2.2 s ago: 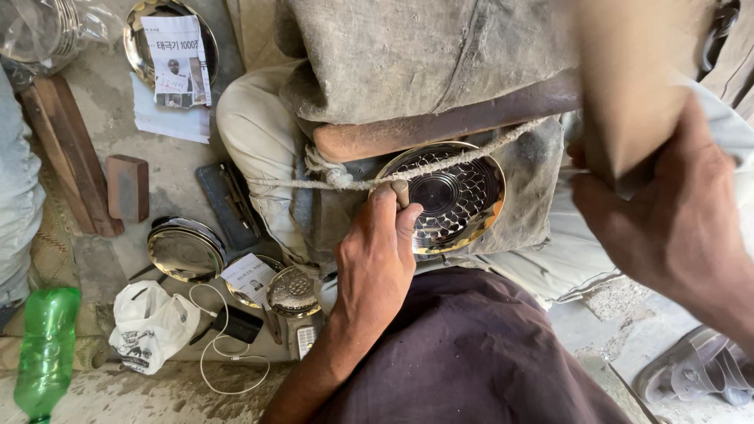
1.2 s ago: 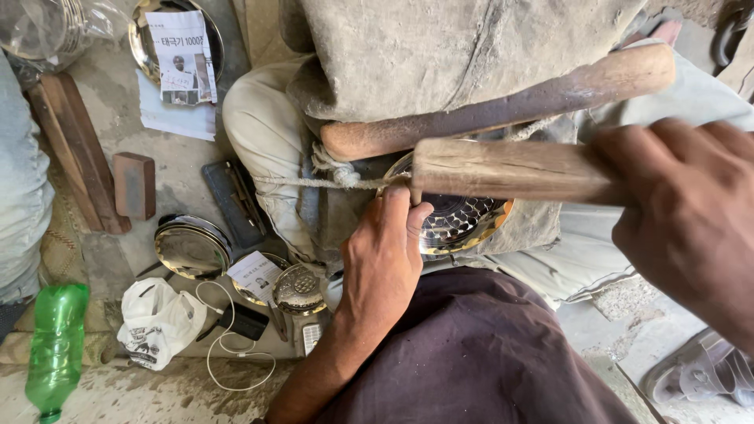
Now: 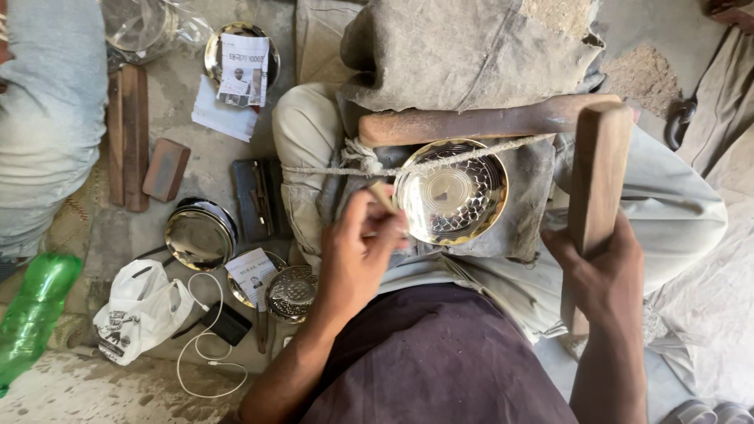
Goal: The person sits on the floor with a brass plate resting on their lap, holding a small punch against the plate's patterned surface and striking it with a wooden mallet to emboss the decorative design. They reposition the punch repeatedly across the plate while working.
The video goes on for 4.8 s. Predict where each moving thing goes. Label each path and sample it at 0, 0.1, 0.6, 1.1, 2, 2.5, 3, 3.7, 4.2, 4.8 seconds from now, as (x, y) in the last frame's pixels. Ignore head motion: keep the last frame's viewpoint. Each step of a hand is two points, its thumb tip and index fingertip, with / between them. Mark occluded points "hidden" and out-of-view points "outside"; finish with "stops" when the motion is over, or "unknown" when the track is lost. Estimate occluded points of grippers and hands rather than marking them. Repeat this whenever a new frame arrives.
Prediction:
wooden block mallet: (593, 212) (607, 224) (567, 136) (580, 142) (576, 202) (612, 171) (609, 175) (586, 192) (586, 212) (651, 184)
small metal punch: (385, 199) (423, 199) (437, 197) (439, 197) (445, 205) (457, 200) (460, 200) (461, 204) stops
left hand: (401, 216)/(394, 197) (435, 217)/(423, 200) (460, 210)/(440, 209) (458, 212)/(441, 208) (457, 212)/(445, 201) (466, 216)/(456, 194) (468, 217)/(460, 191) (468, 221)/(460, 195) (467, 218)/(458, 196) (469, 226)/(461, 201)
right hand: (551, 236)/(585, 221) (560, 249)/(595, 234) (590, 155)/(596, 111) (596, 163)/(588, 140) (617, 201)/(607, 180) (617, 194)/(618, 181) (625, 192)/(622, 174) (623, 209)/(613, 181) (627, 218)/(618, 198) (614, 211)/(603, 192)

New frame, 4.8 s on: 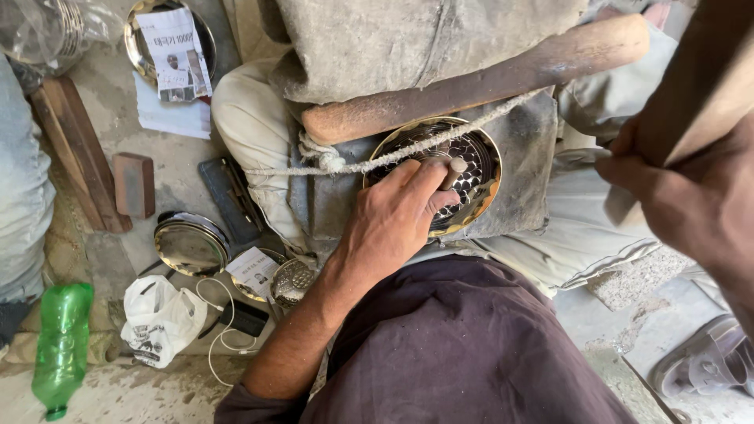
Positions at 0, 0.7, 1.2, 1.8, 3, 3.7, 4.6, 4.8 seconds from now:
wooden block mallet: (683, 112) (687, 111) (621, 150) (640, 178) (605, 210) (587, 194) (597, 211) (690, 170)
small metal punch: (452, 175) (458, 175) (457, 173) (446, 167) (453, 166) (455, 168) (458, 171) (391, 178)
left hand: (458, 200)/(445, 173) (458, 199)/(455, 169) (458, 195)/(455, 162) (453, 190)/(448, 157) (450, 185)/(450, 159) (443, 184)/(456, 154) (442, 188)/(459, 166) (418, 191)/(410, 180)
right hand: (635, 152)/(620, 130) (636, 166)/(625, 122) (642, 178)/(631, 171) (603, 204)/(639, 186) (587, 213)/(598, 196) (585, 217)/(591, 207) (616, 220)/(612, 196) (628, 215)/(689, 182)

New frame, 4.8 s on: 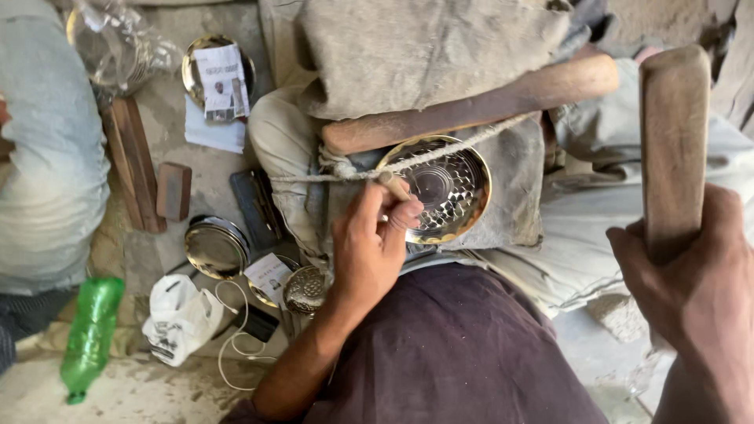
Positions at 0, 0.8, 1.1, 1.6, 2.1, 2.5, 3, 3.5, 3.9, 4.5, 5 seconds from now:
wooden block mallet: (673, 194) (515, 142) (526, 151) (541, 174) (597, 89) (605, 86) (602, 91) (593, 88) (537, 127) (544, 162) (521, 151)
small metal punch: (398, 190) (411, 190) (413, 193) (415, 195) (407, 188) (407, 189) (408, 189) (408, 189) (408, 191) (386, 198) (407, 192)
left hand: (422, 201)/(415, 192) (430, 201)/(412, 194) (431, 201)/(414, 197) (427, 202)/(412, 200) (426, 201)/(408, 197) (424, 203)/(407, 198) (425, 201)/(408, 200) (425, 201)/(408, 199) (425, 202)/(407, 198) (408, 205)/(399, 204) (420, 204)/(402, 197)
right hand: (617, 235)/(673, 206) (567, 139)/(560, 95) (576, 144)/(562, 119) (583, 163)/(567, 136) (573, 160)/(584, 104) (570, 150)/(584, 117) (566, 141)/(566, 100) (583, 151)/(593, 101) (595, 156)/(576, 115) (602, 168)/(576, 135) (574, 159)/(563, 116)

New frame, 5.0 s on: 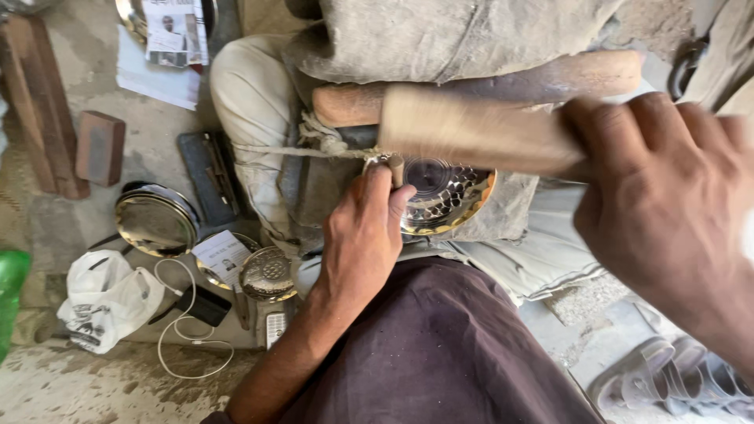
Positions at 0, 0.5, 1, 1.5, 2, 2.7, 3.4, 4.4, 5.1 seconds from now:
wooden block mallet: (530, 141) (555, 171) (577, 121) (543, 133) (586, 102) (581, 109) (643, 84) (640, 115) (556, 144)
small metal punch: (397, 173) (401, 174) (413, 166) (405, 170) (406, 164) (415, 161) (420, 158) (410, 163) (408, 163)
left hand: (411, 188)/(391, 178) (412, 186)/(395, 179) (425, 184)/(409, 156) (421, 185)/(403, 168) (422, 184)/(403, 164) (425, 182)/(413, 146) (424, 180)/(416, 152) (419, 186)/(406, 161) (415, 184)/(403, 161)
right hand: (585, 156)/(583, 109) (578, 165)/(580, 141) (633, 143)/(636, 97) (590, 140)/(585, 94) (591, 147)/(600, 88) (570, 135)/(593, 94) (573, 140)/(572, 130) (575, 189)/(625, 110) (598, 164)/(600, 124)

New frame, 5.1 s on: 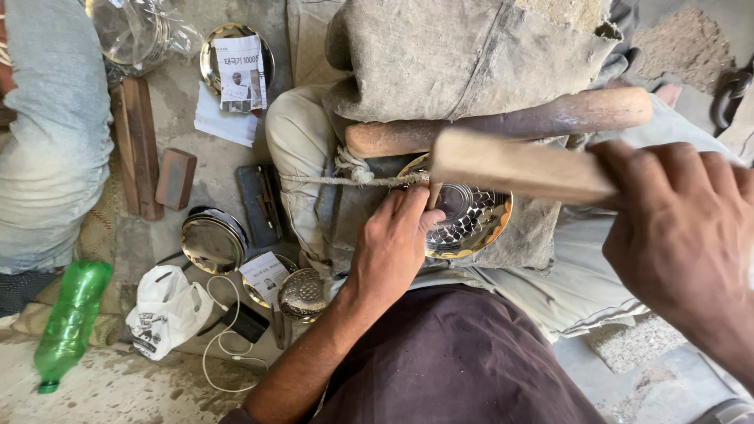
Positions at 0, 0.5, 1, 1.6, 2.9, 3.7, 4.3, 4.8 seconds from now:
wooden block mallet: (577, 177) (592, 166) (617, 170) (580, 190) (605, 188) (578, 217) (552, 206) (583, 132)
small metal punch: (434, 194) (438, 192) (443, 191) (446, 193) (438, 193) (441, 192) (365, 160) (352, 171)
left hand: (441, 213)/(429, 193) (443, 214)/(434, 186) (442, 214)/(433, 192) (441, 216)/(436, 194) (435, 219)/(428, 192) (437, 216)/(431, 189) (392, 185)/(382, 173) (370, 192)/(356, 170)
right hand: (622, 196)/(620, 157) (617, 200)/(626, 163) (617, 213)/(627, 168) (617, 223)/(634, 185) (607, 227)/(635, 191) (595, 242)/(599, 196) (519, 245)/(552, 226) (528, 177)/(566, 155)

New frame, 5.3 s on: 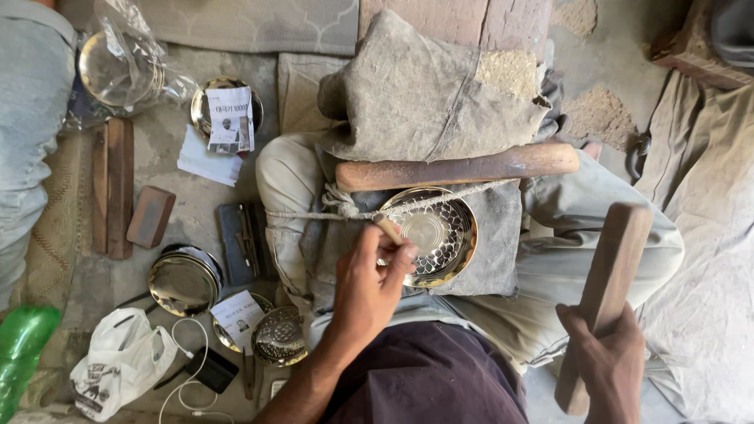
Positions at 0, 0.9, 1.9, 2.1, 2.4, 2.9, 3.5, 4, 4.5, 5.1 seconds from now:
wooden block mallet: (603, 300) (511, 152) (519, 162) (517, 175) (526, 216) (542, 233) (561, 219) (586, 205) (566, 228) (581, 207)
small metal punch: (391, 232) (411, 238) (410, 239) (412, 239) (413, 241) (409, 234) (441, 237) stops
left hand: (411, 248)/(399, 239) (429, 250)/(412, 245) (429, 252)/(412, 248) (429, 252)/(412, 249) (428, 252)/(413, 246) (427, 248)/(413, 237) (443, 255)/(437, 233) stops
right hand: (562, 309)/(583, 308) (545, 191)/(531, 154) (554, 200)/(539, 169) (550, 204)/(544, 180) (554, 211)/(552, 192) (573, 233)/(560, 202) (577, 242)/(575, 221) (574, 254)/(563, 224) (574, 250)/(562, 230) (577, 256)/(567, 228)

